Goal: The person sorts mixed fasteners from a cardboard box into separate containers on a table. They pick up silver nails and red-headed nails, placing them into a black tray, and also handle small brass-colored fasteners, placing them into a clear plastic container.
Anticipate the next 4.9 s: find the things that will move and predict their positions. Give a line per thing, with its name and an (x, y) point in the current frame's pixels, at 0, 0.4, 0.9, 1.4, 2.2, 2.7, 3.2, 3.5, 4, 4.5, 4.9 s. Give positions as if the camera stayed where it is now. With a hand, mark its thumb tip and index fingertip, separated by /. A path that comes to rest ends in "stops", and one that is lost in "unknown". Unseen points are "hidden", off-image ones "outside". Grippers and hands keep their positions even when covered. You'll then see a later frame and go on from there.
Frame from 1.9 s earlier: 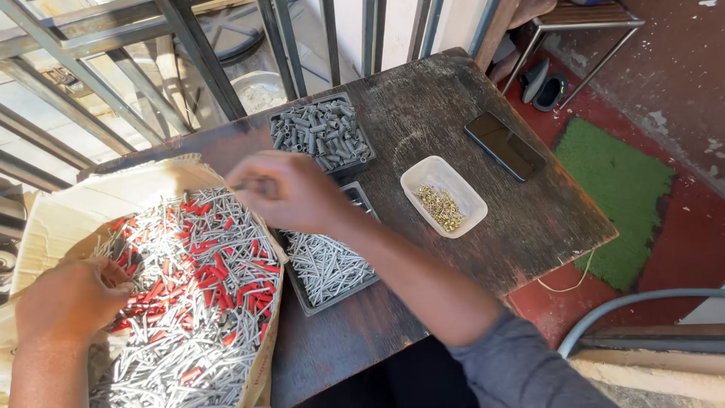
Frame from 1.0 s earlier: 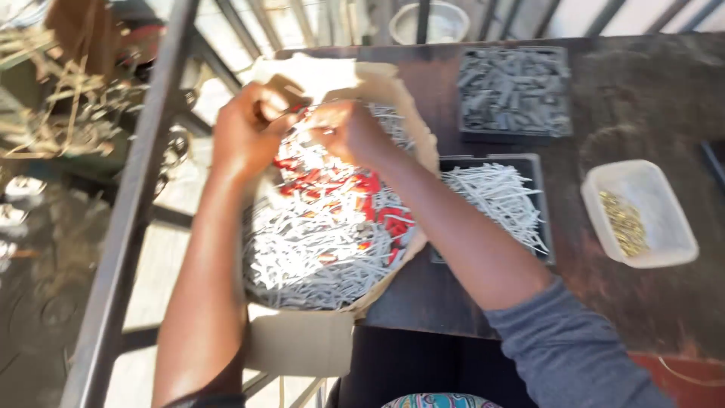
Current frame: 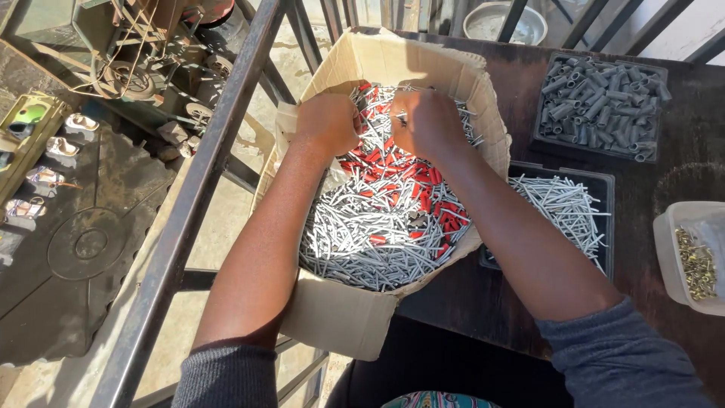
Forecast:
first bunch of small brass screws: hidden hidden hidden hidden hidden hidden (410, 79) (413, 108) (374, 132) (378, 132) (397, 107)
left hand: (351, 134)/(358, 133) (351, 125)/(352, 115) (362, 138)/(354, 132) (348, 135)/(345, 129) (354, 126)/(346, 133) (348, 138)/(345, 142) (361, 140)/(361, 140) (359, 134)/(359, 135) (358, 132)/(353, 128) (356, 128)/(351, 129) (363, 116)/(361, 117)
right hand: (397, 122)/(399, 128) (372, 143)/(369, 141) (378, 134)/(385, 128) (377, 138)/(371, 134) (383, 135)/(374, 135) (394, 131)/(385, 129) (396, 88)/(405, 76) (398, 82)/(381, 85) (376, 138)/(370, 135) (377, 131)/(375, 130) (388, 110)/(379, 105)

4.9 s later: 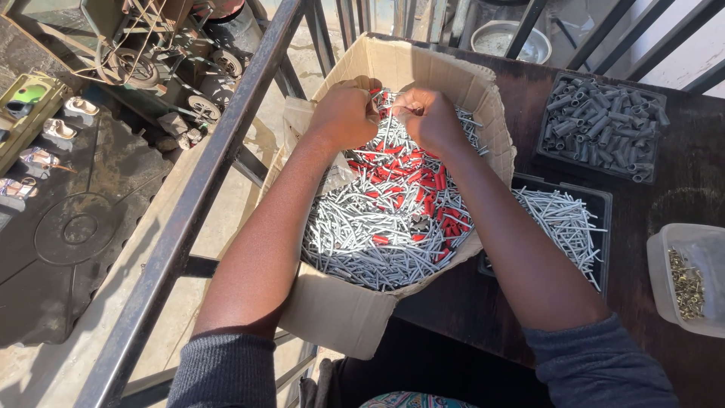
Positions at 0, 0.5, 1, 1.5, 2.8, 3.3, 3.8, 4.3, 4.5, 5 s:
first bunch of small brass screws: (408, 111) (409, 121) (416, 111) (403, 142) (434, 111) (430, 118) (433, 106) (457, 111) (455, 114) (451, 120)
left hand: (374, 116)/(372, 117) (383, 111)/(392, 112) (382, 148)/(380, 146) (378, 136)/(378, 130) (386, 155)/(395, 154) (390, 125)/(395, 121) (395, 106)/(396, 111) (393, 131)/(405, 117) (406, 134)/(417, 125) (388, 142)/(396, 139)
right hand: (399, 112)/(391, 108) (398, 110)/(395, 103) (397, 115)/(394, 108) (389, 162)/(390, 149) (422, 114)/(421, 107) (406, 129)/(401, 121) (407, 105)/(409, 109) (457, 100)/(448, 90) (451, 89)/(431, 92) (438, 130)/(434, 126)

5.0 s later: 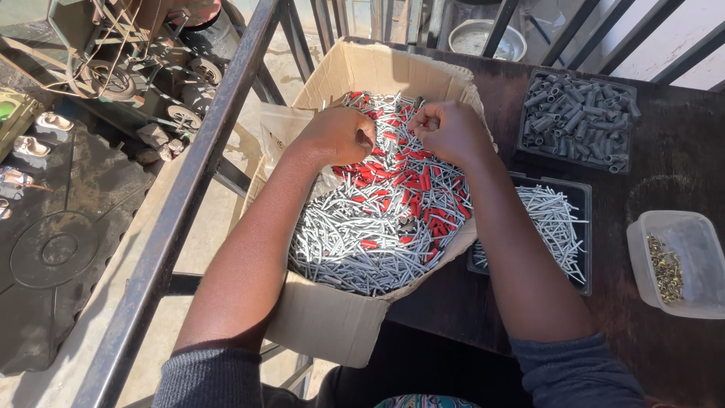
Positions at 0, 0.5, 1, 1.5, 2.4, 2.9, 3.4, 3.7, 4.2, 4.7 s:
left hand: (370, 148)/(378, 144) (379, 142)/(397, 124) (404, 146)/(428, 129) (415, 154)/(413, 145) (435, 94)/(423, 122) (422, 127)/(444, 124) (414, 124)/(423, 135) (401, 128)/(411, 142) (429, 143)/(425, 149) (430, 145)/(419, 150)
right hand: (420, 134)/(415, 130) (411, 131)/(408, 130) (598, 168)/(595, 154) (713, 242)/(698, 236) (699, 260)/(694, 249) (676, 266)/(668, 255) (660, 273)/(651, 259) (673, 258)/(672, 245) (605, 252)/(600, 239) (573, 250)/(566, 237)

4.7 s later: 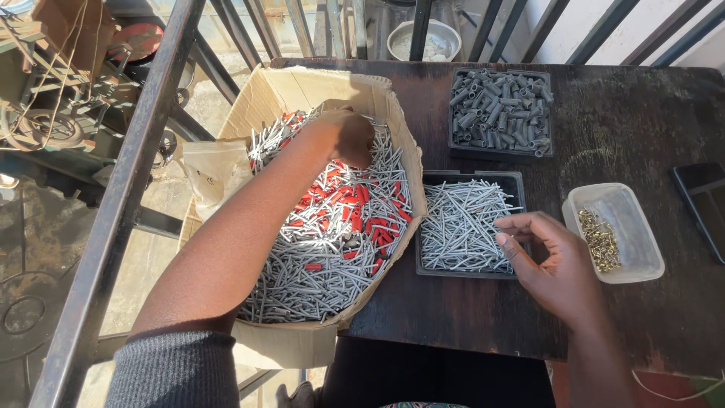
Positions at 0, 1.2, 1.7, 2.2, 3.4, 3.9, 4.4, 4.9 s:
second bunch of small brass screws: hidden hidden hidden hidden (288, 131) (337, 150) (612, 196) hidden
left hand: (363, 154)/(356, 159) (309, 177)/(316, 162) (301, 127)/(313, 121) (298, 173)/(309, 165) (313, 130)/(317, 131) (337, 152)/(346, 141) (309, 157)/(330, 157) (355, 163)/(367, 161)
right hand: (501, 239)/(495, 226) (340, 150)/(351, 147) (327, 149)/(339, 151) (334, 154)/(344, 146) (295, 200)/(275, 200) (342, 160)/(339, 149) (591, 183)/(593, 181) (519, 172)/(514, 160)

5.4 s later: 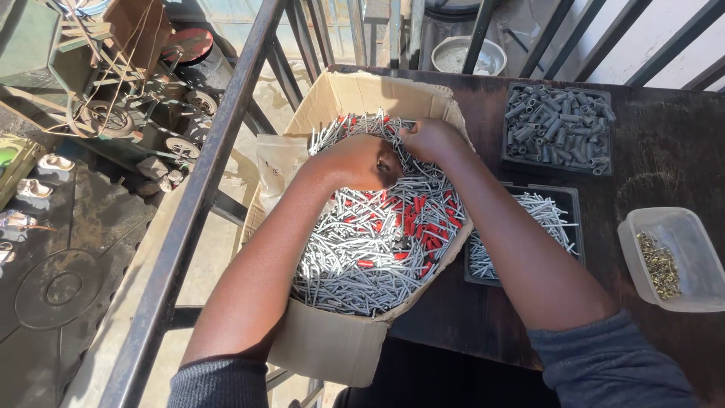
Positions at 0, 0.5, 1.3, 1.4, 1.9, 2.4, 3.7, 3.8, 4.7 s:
left hand: (405, 180)/(403, 179) (397, 166)/(394, 165) (395, 165)/(400, 159) (393, 165)/(400, 158) (392, 164)/(399, 154) (402, 168)/(400, 165) (396, 165)/(401, 156) stops
right hand: (404, 130)/(412, 150) (392, 139)/(390, 144) (420, 115)/(417, 123) (417, 115)/(417, 126) (410, 111)/(409, 125) (407, 113)/(400, 126) (397, 113)/(415, 138) (398, 113)/(415, 139) (412, 142)/(416, 149)

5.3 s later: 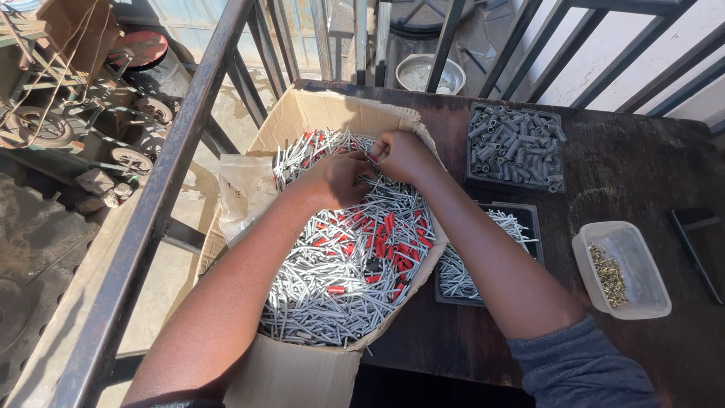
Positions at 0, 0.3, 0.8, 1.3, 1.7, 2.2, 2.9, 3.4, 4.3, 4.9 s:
third bunch of small brass screws: hidden hidden (361, 163) (348, 167) (349, 169) (347, 162) (348, 158) (350, 159) (341, 154) (340, 150)
left hand: (367, 185)/(373, 179) (367, 186)/(374, 177) (367, 162)/(376, 155) (347, 127)/(366, 154) (359, 139)/(368, 154) (351, 108)/(379, 136) (349, 113)/(374, 137) (347, 112)/(380, 133) (349, 136)/(363, 128) (348, 123)/(363, 131)
right hand: (383, 163)/(375, 159) (387, 169)/(384, 166) (386, 164)/(385, 167) (353, 151)/(355, 144) (356, 144)/(354, 143) (362, 145)/(360, 140) (354, 151)/(354, 145) (352, 146)/(352, 138) (388, 163)/(392, 156) (391, 158)/(395, 154)

